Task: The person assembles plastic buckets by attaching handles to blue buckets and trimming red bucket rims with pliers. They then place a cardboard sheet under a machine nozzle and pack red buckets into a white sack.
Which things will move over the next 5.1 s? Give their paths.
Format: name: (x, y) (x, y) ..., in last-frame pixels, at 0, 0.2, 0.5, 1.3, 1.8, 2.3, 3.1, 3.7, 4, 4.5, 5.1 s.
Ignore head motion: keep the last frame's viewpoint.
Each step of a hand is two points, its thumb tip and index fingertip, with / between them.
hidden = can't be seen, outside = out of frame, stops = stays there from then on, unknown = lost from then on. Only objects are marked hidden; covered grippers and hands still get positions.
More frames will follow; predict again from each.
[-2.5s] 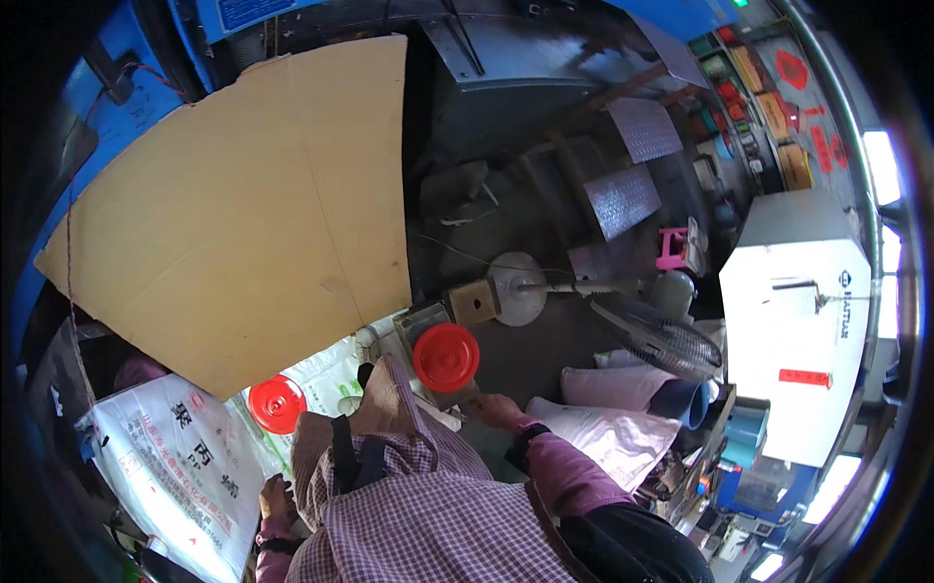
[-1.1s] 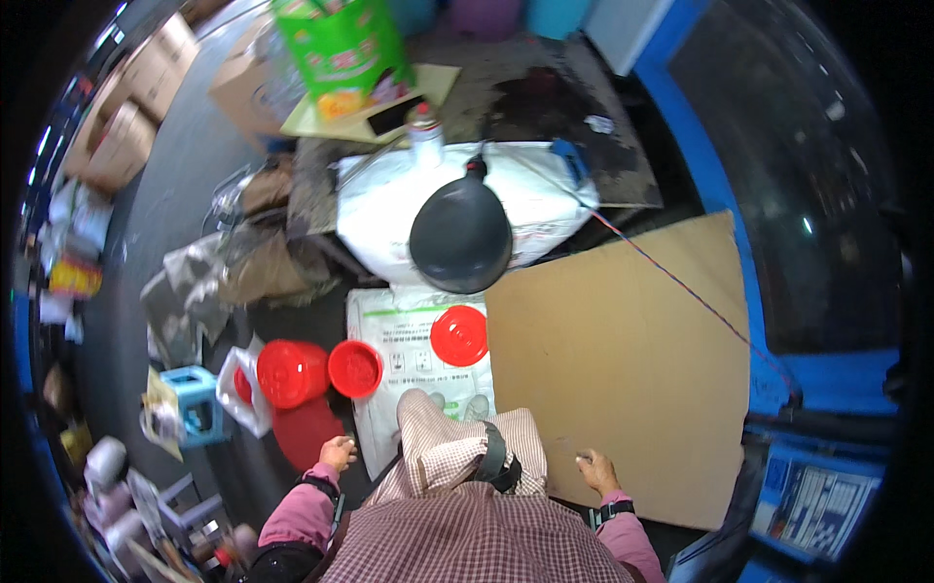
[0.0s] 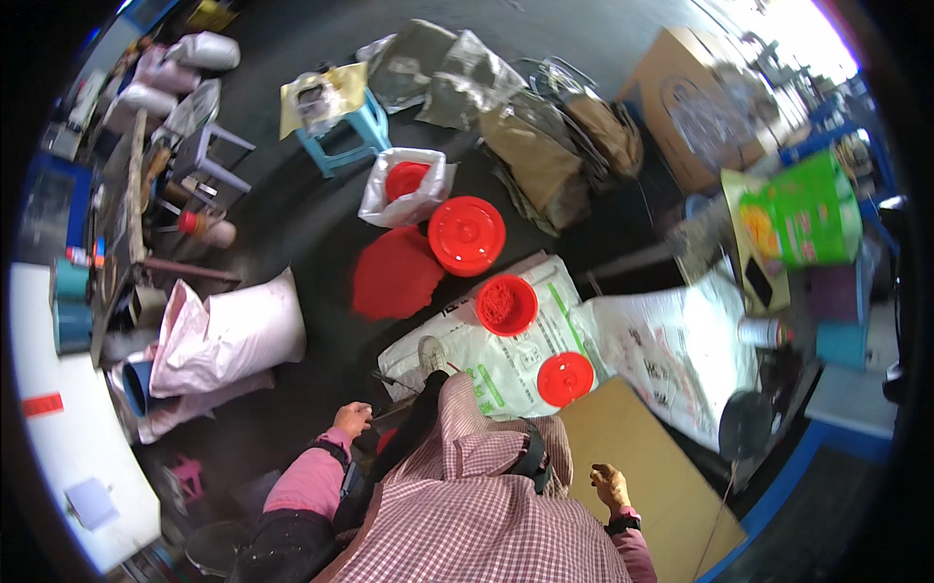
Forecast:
pink woven sack of red granules: (233, 332) (233, 332) (233, 332) (233, 332) (228, 335) (258, 335) (261, 324) (262, 305) (261, 310) (269, 318) (259, 341)
left hand: (370, 409)/(371, 408) (361, 398)/(364, 399) (346, 400)/(347, 400) (319, 427)/(320, 428) (181, 352)/(183, 354) (230, 371)/(234, 374) (197, 368)/(187, 375) (203, 370)/(211, 367) (204, 369)/(213, 368) (207, 375)/(212, 375) (200, 337)/(185, 322)
right hand: (593, 471)/(592, 468) (599, 432)/(599, 427) (588, 391)/(588, 386) (443, 184)/(464, 171) (204, 280)/(202, 265) (189, 326)/(174, 330) (188, 328)/(196, 326) (186, 366)/(177, 365) (225, 359)/(226, 369) (234, 343)/(227, 350) (202, 307)/(194, 287)

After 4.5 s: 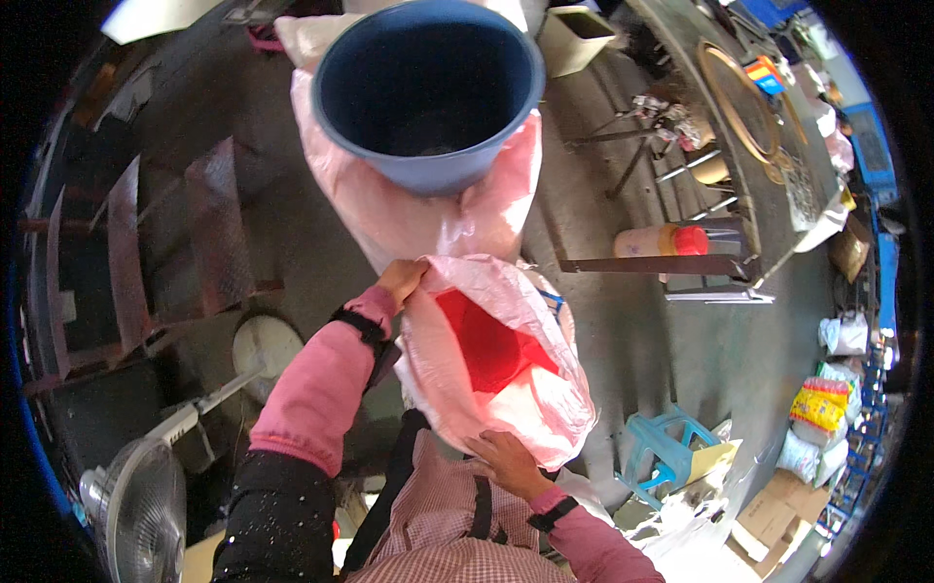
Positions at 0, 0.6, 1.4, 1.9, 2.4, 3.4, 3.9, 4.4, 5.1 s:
pink woven sack of red granules: (496, 364) (489, 358) (490, 342) (483, 332) (484, 321) (484, 354) (484, 354) (483, 347) (482, 356)
red plastic scoop: (492, 351) (492, 351) (492, 351) (492, 351) (492, 351) (492, 351) (492, 351) (492, 351) (504, 334)
left hand: (428, 269)/(425, 270) (512, 327)/(558, 303) (527, 301)/(527, 299) (490, 228)/(481, 234) (499, 221)/(496, 218) (447, 474)/(462, 460) (466, 391)/(438, 365) (389, 343)/(405, 331) (379, 337)/(402, 336)
right hand: (480, 462)/(473, 434) (567, 388)/(610, 373) (529, 369)/(543, 355) (522, 347)/(524, 339) (503, 384)/(497, 380) (557, 392)/(547, 375) (520, 435)/(508, 432) (530, 429)/(512, 421) (551, 370)/(567, 356)

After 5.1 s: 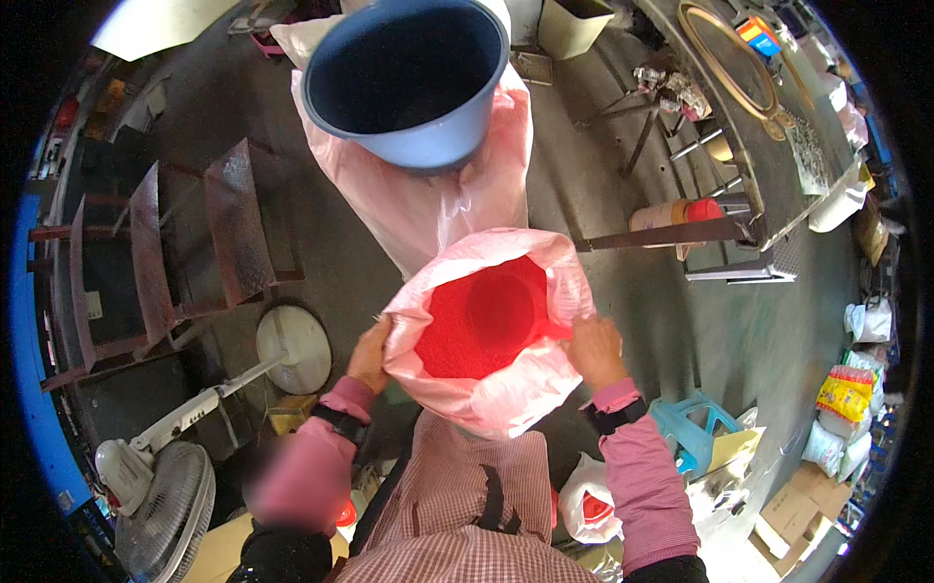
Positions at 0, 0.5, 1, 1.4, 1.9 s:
red plastic scoop: (508, 309) (510, 308) (490, 316) (475, 338) (500, 350)
left hand: (385, 313)/(408, 313) (409, 323)/(434, 323) (420, 331)/(445, 330) (411, 330)/(428, 333) (384, 169)/(383, 125)
right hand: (558, 346)/(575, 332) (559, 362)/(559, 330) (510, 379)/(511, 344) (510, 392)/(503, 357) (551, 415)/(544, 377)

